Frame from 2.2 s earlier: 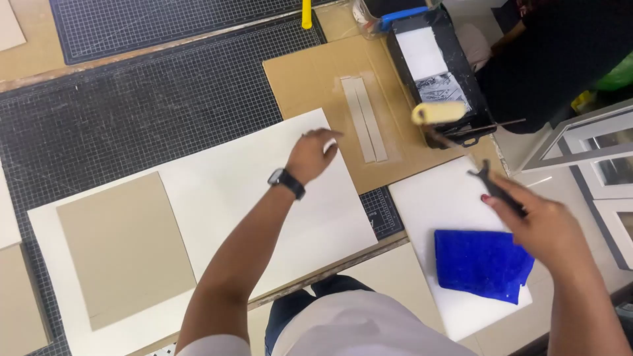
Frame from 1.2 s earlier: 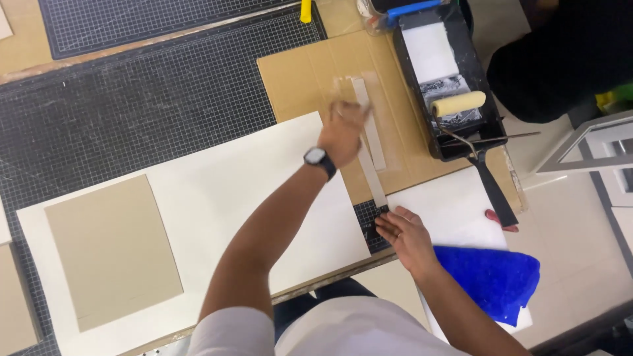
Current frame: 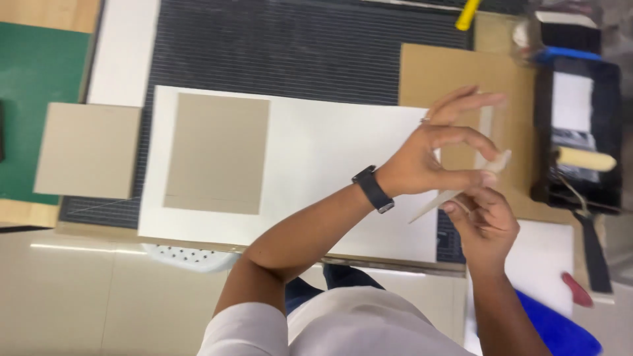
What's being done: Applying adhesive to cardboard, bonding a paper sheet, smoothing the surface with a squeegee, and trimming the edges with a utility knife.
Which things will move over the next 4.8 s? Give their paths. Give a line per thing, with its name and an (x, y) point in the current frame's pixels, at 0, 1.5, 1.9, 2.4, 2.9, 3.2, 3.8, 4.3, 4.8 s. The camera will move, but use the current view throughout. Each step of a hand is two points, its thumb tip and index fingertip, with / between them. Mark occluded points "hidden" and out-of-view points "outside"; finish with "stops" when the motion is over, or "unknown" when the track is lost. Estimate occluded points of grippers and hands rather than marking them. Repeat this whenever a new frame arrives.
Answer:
narrow grey cardboard strip: (460, 188) (230, 142) stops
left hand: (490, 176)/(492, 161) (260, 137)/(264, 126) (262, 138)/(267, 126) (262, 138)/(268, 126) (262, 137)/(268, 126) (262, 136)/(269, 125) (261, 136)/(267, 125) (268, 139)/(269, 124) (269, 146)/(267, 115)
right hand: (449, 207)/(467, 188) (271, 159)/(277, 149) (268, 160)/(277, 148) (268, 159)/(276, 147) (266, 160)/(274, 146) (267, 161)/(274, 147) (268, 162)/(273, 148) (274, 160)/(279, 148) (272, 165)/(276, 151)

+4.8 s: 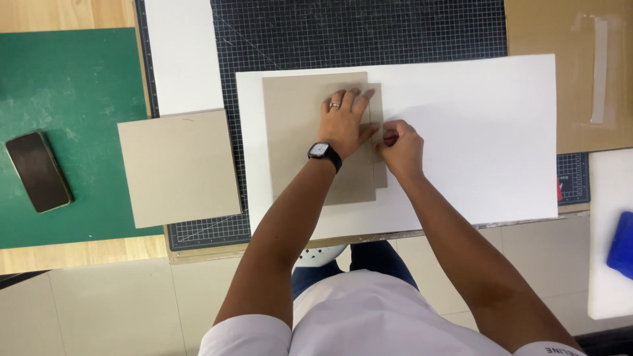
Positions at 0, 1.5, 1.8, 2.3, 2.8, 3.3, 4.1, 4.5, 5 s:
narrow grey cardboard strip: (378, 135) (371, 137) (372, 137) (372, 135) (373, 139) (373, 136) (370, 134) (383, 154) (412, 109)
large white paper sheet: (401, 146) (401, 146) (401, 146) (401, 146) (401, 146) (401, 146) (394, 151) (404, 186) (428, 136)
grey cardboard panel: (319, 139) (319, 139) (319, 139) (319, 139) (319, 139) (319, 139) (313, 142) (323, 154) (354, 54)
left hand: (376, 127)/(370, 92) (366, 148)/(371, 119) (374, 140)/(372, 110) (375, 141)/(372, 102) (374, 160)/(372, 99) (372, 179)/(375, 162) (329, 245)/(301, 232) (328, 247)/(321, 255) (277, 169)/(276, 169)
right hand: (383, 147)/(385, 130) (378, 158)/(377, 143) (380, 188)/(371, 175) (377, 199)/(370, 186) (379, 206)/(372, 190) (398, 147)/(380, 139) (334, 93)/(339, 66) (356, 100)/(367, 89) (459, 12)/(480, 7)

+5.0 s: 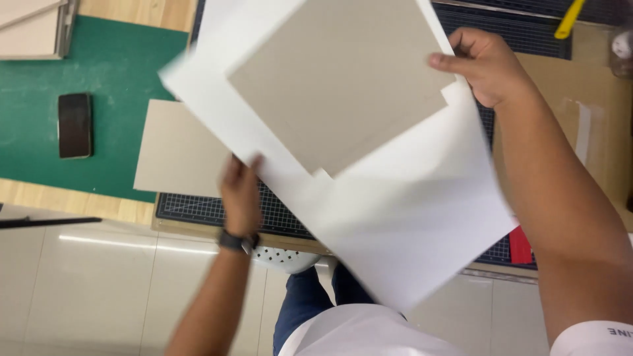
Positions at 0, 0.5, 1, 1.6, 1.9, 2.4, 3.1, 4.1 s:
narrow grey cardboard strip: (384, 133) (309, 120) (334, 156) stops
narrow grey cardboard strip: (583, 136) (583, 136) (589, 146) (565, 169) (539, 180) (526, 153) (450, 152) (436, 157)
large white paper sheet: (381, 148) (272, 119) (302, 138) (303, 147) stops
grey cardboard panel: (336, 74) (368, 81) (393, 142) (388, 153) stops
left hand: (258, 156)/(257, 156) outside (413, 152)/(426, 135) (554, 187)/(584, 179) (574, 202)/(568, 208) (539, 154)/(540, 132) (427, 168)/(432, 152) (420, 143)/(428, 126)
right hand: (429, 61)/(445, 61) (386, 164)/(384, 165) (569, 178)/(591, 178) (569, 205)/(592, 202) (586, 219)/(607, 213) (512, 179)/(525, 165) (443, 160)/(452, 143) (430, 166)/(438, 150)

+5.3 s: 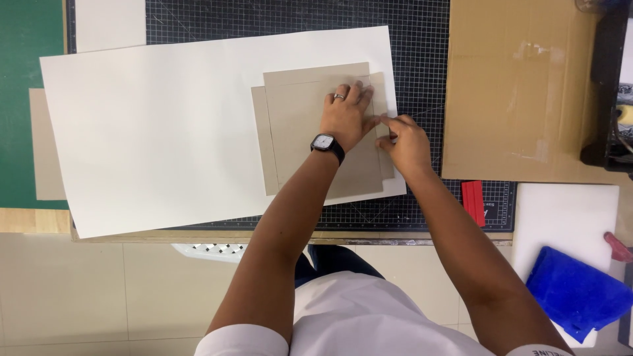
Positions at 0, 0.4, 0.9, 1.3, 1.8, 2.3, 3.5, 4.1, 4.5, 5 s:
blue cloth: (580, 292) (580, 292) (580, 292) (580, 292) (580, 292) (580, 292) (580, 292) (572, 293) (477, 243) (428, 198)
left hand: (378, 121)/(370, 91) (378, 134)/(370, 90) (376, 134)/(372, 90) (378, 136)/(370, 93) (378, 145)/(375, 107) (378, 150)/(381, 109) (380, 130)/(371, 91) (423, 169)/(420, 139) (478, 242)/(491, 214) (440, 246)/(447, 215)
right hand: (382, 142)/(381, 118) (381, 145)/(382, 119) (380, 148)/(382, 113) (384, 141)/(390, 119) (386, 145)/(388, 121) (389, 144)/(386, 120) (391, 197)/(389, 179) (561, 308)/(587, 324) (494, 276)/(500, 265) (462, 179)/(446, 182)

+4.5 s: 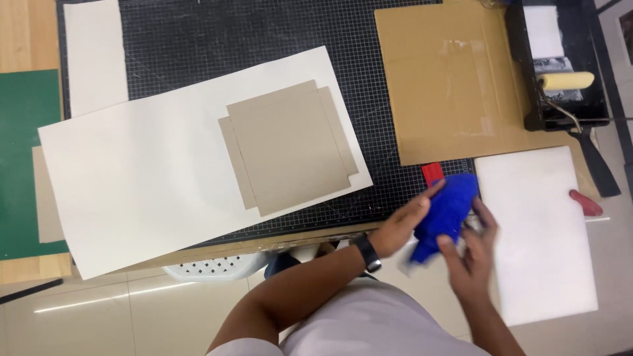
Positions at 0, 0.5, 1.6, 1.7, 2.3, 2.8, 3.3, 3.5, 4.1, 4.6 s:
narrow grey cardboard strip: (237, 163) (237, 163) (237, 163) (237, 163) (237, 153) (238, 147) (229, 142) hidden hidden hidden
narrow grey cardboard strip: (338, 132) (338, 132) (338, 132) (338, 132) (341, 143) (341, 145) (338, 130) hidden hidden hidden
large white paper sheet: (206, 159) (206, 159) (214, 160) (214, 159) (212, 145) (211, 135) (177, 135) (134, 154) (223, 172) (221, 157)
grey cardboard panel: (289, 147) (289, 147) (294, 146) (294, 146) (296, 145) (296, 140) (293, 136) (278, 137) hidden hidden
blue cloth: (445, 216) (392, 183) (567, 272) (563, 243) stops
red plastic squeegee: (432, 175) (432, 175) (432, 175) (432, 175) (432, 175) (432, 175) (432, 175) (432, 175) (432, 175) (447, 181)
left hand: (427, 202)/(440, 180) (398, 216)/(398, 185) (211, 244)/(199, 229) (200, 244)/(197, 230) (191, 221)/(192, 206) (177, 209)/(180, 201) (146, 198)/(151, 188) (38, 187)/(65, 177) (222, 115)/(211, 93) (319, 164)/(310, 136)
right hand: (454, 235)/(460, 226) (409, 155)/(401, 164) (495, 216)/(521, 200) (409, 214)/(426, 193) (305, 219)/(305, 183) (303, 213)/(304, 181) (348, 175)/(338, 168) (376, 149)/(369, 140) (366, 86)/(368, 68) (443, 176)/(459, 166)

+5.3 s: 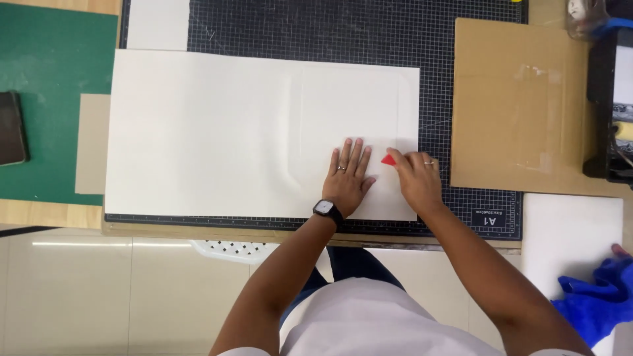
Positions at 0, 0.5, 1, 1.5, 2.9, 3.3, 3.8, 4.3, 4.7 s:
red plastic squeegee: (391, 159) (400, 79) (400, 163) (401, 159) (419, 162) (420, 83) (421, 171) (409, 94) (327, 147)
left hand: (375, 177)/(369, 148) (373, 180)/(369, 150) (376, 179)/(369, 151) (377, 179)/(370, 151) (405, 149)/(400, 119) (405, 148)/(401, 116) (402, 151)/(397, 123) (375, 191)/(381, 169) (335, 200)/(332, 174)
right hand: (396, 165)/(390, 148) (408, 85)/(402, 68) (407, 166)/(396, 149) (407, 162)/(397, 144) (417, 157)/(432, 142) (419, 80)/(432, 66) (420, 175)/(433, 153) (417, 101)/(406, 84) (341, 151)/(326, 138)

